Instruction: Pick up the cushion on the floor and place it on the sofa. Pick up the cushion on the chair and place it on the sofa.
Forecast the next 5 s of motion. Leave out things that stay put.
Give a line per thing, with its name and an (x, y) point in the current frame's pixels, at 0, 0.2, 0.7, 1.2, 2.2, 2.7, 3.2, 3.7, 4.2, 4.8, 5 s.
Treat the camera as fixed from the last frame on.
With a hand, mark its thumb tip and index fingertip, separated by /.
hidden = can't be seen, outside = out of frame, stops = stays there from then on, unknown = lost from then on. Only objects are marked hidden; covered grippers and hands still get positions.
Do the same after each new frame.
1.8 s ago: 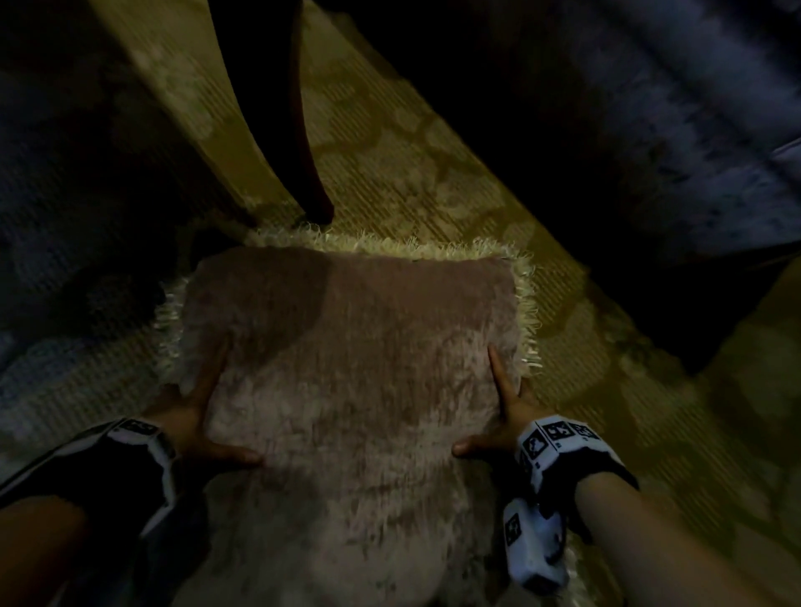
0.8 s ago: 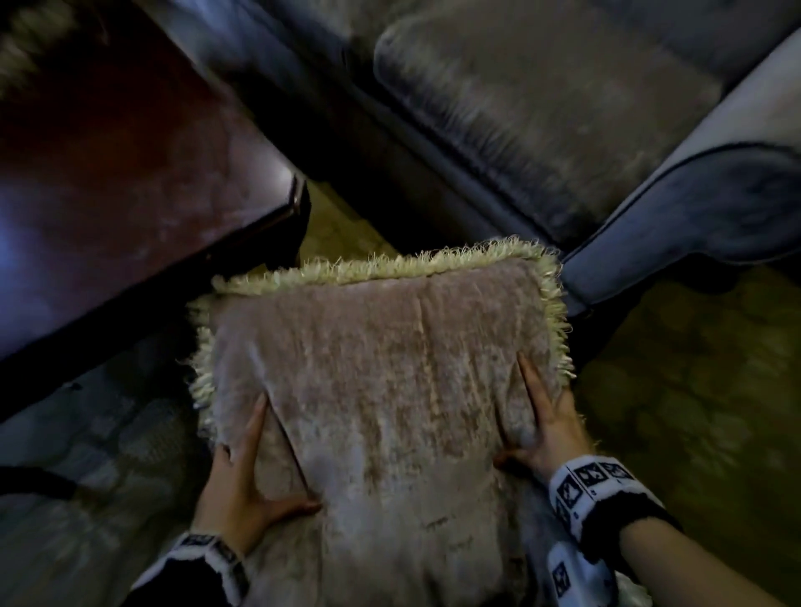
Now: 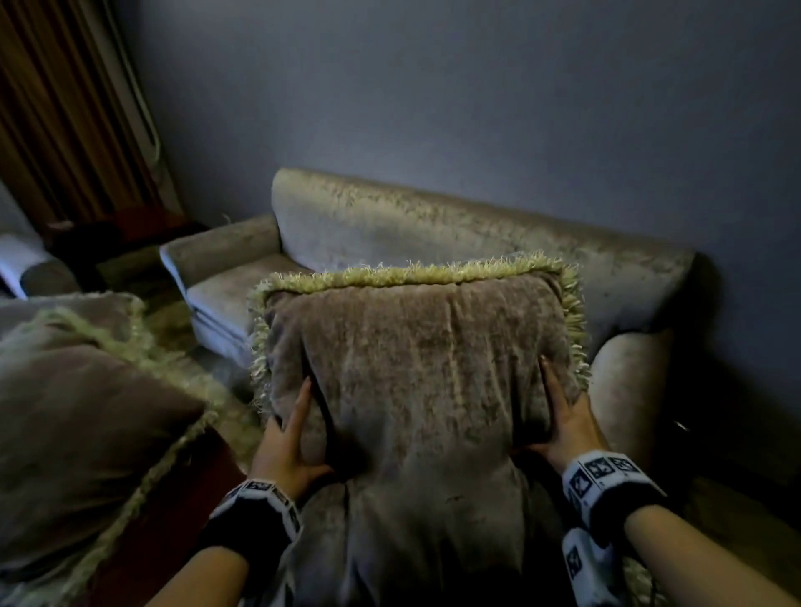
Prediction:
mottled taupe fringed cushion: (425, 457) (432, 386) (494, 325) (524, 320) (523, 371) (525, 366) (543, 364) stops
brown velvet fringed cushion: (75, 451) (75, 451) (75, 451) (75, 451) (75, 451) (75, 451) (75, 451) (75, 451) (75, 451) (75, 451) (63, 431)
left hand: (343, 468)/(296, 376) (357, 379)/(313, 302) (436, 303)/(423, 247) (481, 288)/(480, 249) (472, 321)/(473, 298) (495, 318)/(494, 289) (428, 254)/(425, 251) (242, 263)/(235, 261) (82, 376)/(4, 365) (30, 479)/outside (27, 485)/outside
right hand: (504, 448)/(548, 354) (499, 374)/(545, 295) (539, 320)/(584, 273) (558, 316)/(598, 288) (545, 348)/(579, 327) (532, 325)/(553, 296) (454, 243)/(461, 249) (266, 248)/(273, 251) (133, 364)/(94, 331) (118, 397)/(64, 372) (119, 398)/(70, 373)

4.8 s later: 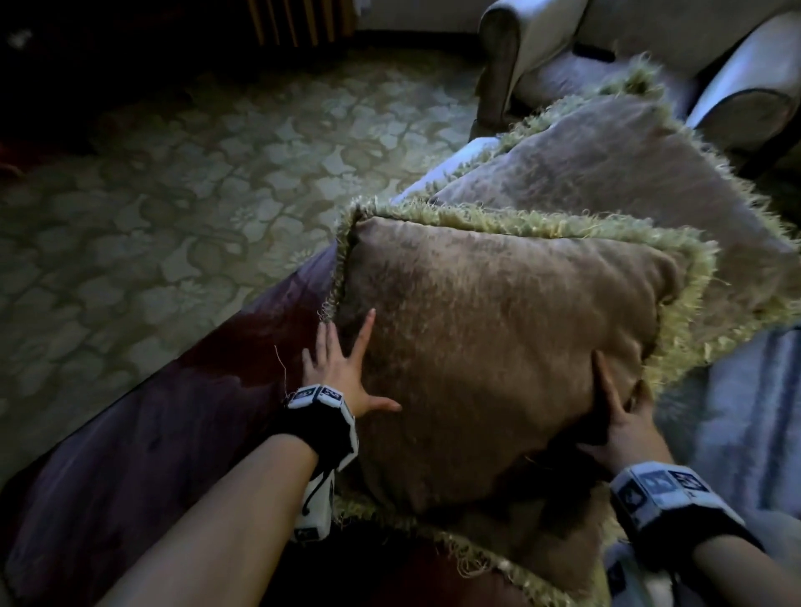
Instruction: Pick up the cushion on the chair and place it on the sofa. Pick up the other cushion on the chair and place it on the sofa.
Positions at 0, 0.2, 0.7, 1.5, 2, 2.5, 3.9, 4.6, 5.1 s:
brown velvet fringed cushion: (494, 382) (493, 378) (489, 376) outside outside outside outside stops
left hand: (403, 406)/(368, 309) (403, 396)/(368, 301) (405, 382)/(363, 299) (757, 405)/outside outside unknown
right hand: (574, 438)/(595, 350) (574, 431)/(597, 351) (572, 432)/(592, 351) outside unknown

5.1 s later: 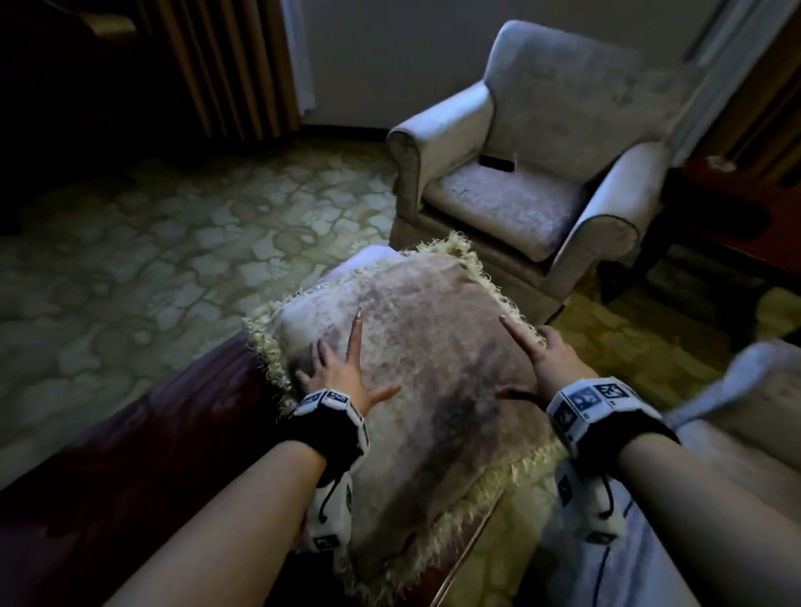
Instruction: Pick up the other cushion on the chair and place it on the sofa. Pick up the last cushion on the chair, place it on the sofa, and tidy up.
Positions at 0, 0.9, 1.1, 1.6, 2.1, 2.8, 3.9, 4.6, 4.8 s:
grey-brown fringed cushion: (419, 388) (415, 370) (418, 374) (449, 320) (796, 388) outside outside stops
left hand: (401, 382)/(356, 313) (373, 369)/(306, 339) (377, 370)/(308, 340) (403, 306)/(338, 249) (782, 334)/(716, 231) outside outside outside outside
right hand: (493, 392)/(502, 315) (468, 359)/(460, 297) unknown

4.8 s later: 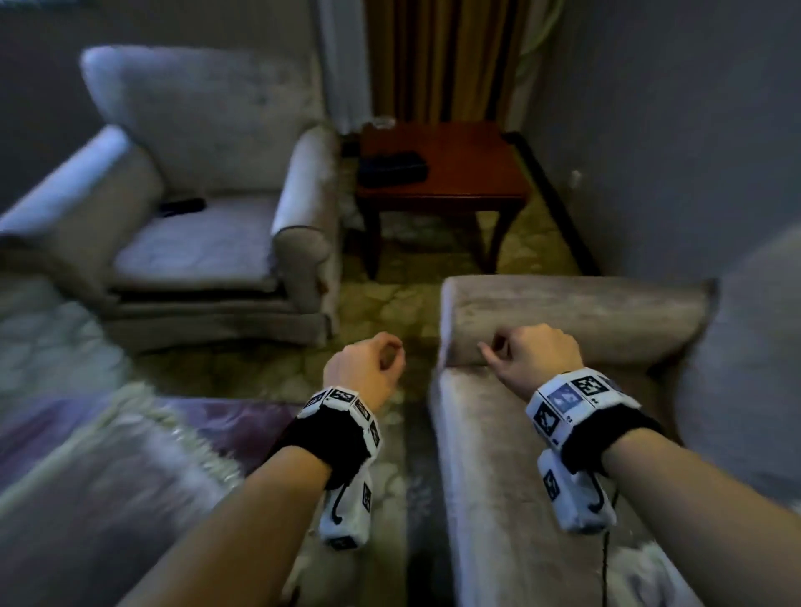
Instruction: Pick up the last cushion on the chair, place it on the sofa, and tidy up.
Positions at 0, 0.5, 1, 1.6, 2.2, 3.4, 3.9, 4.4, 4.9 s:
mauve-grey fringed cushion: (100, 519) (100, 519) (100, 519) (35, 572) (208, 435) (717, 389) (728, 386) (698, 397) (733, 342)
left hand: (408, 350)/(405, 343) (73, 510)/(26, 488) outside outside (166, 452)/(89, 410) (663, 376)/(734, 337) (704, 356)/(782, 338) (710, 369)/(753, 370) (721, 290)/(752, 263)
right hand: (480, 345)/(500, 353) (184, 474)/(181, 416) (176, 518)/(156, 454) (183, 519)/(170, 444) (317, 432)/(328, 352) (720, 446)/outside (736, 468)/outside (704, 463)/outside (800, 397)/outside

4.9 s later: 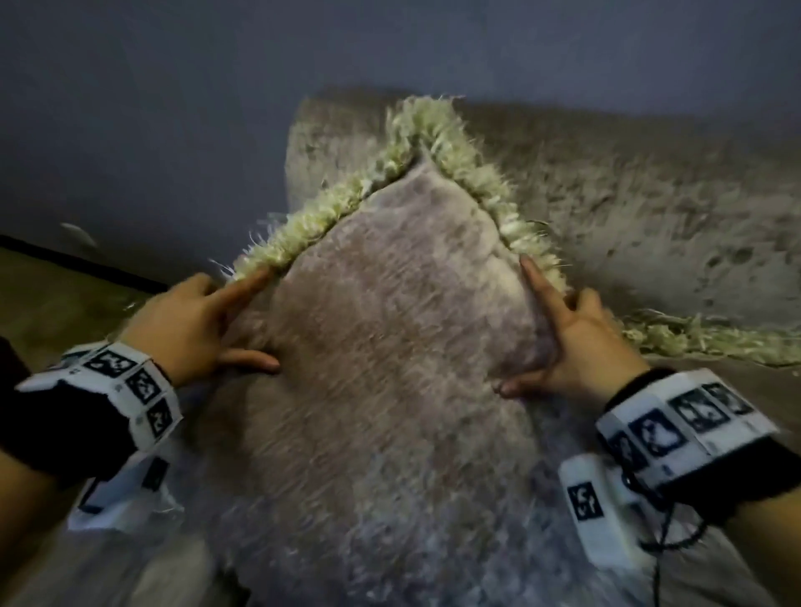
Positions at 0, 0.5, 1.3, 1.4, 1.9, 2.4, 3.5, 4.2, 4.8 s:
grey-brown fringed cushion: (738, 369) (738, 369) outside outside outside outside (475, 369) (475, 369) hidden
mauve-grey fringed cushion: (382, 400) (384, 416) (573, 408) (573, 408) (573, 408) (573, 408) hidden hidden hidden
left hand: (288, 364)/(281, 263) (354, 447)/(335, 326) outside outside outside outside outside outside outside
right hand: (494, 393)/(525, 249) (457, 447)/(489, 339) outside outside outside outside outside outside outside

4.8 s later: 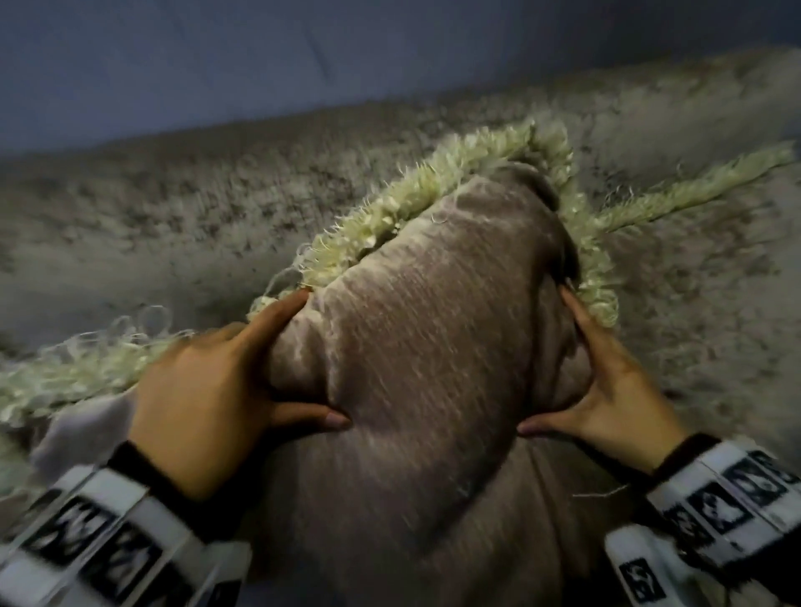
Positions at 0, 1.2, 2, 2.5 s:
mottled taupe fringed cushion: (713, 313) (713, 313) (643, 340) (710, 325)
brown velvet fringed cushion: (400, 444) (342, 401) stops
left hand: (349, 425)/(314, 299) (503, 389)/(435, 301) (711, 296)/(678, 231) outside/(743, 200)
right hand: (513, 437)/(556, 279) (547, 381)/(532, 299) (768, 309)/(784, 244) outside

